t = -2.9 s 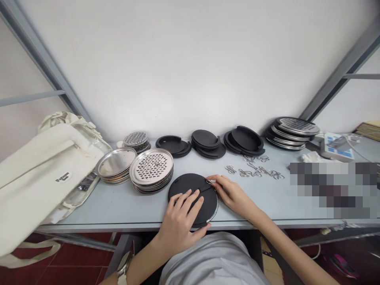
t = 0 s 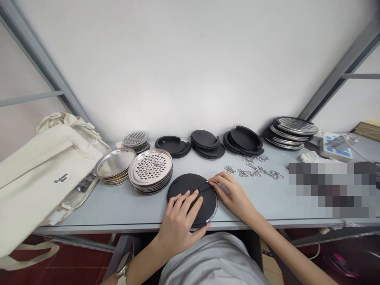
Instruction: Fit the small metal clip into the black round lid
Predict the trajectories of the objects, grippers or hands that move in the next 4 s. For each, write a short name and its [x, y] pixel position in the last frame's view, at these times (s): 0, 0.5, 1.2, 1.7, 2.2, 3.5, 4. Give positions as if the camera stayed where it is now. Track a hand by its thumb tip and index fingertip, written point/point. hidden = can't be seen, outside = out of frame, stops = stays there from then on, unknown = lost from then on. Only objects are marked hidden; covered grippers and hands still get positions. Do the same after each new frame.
right hand: [214, 183]/[209, 184] [213, 183]/[203, 179] [214, 184]/[202, 179] [213, 185]/[207, 183] stops

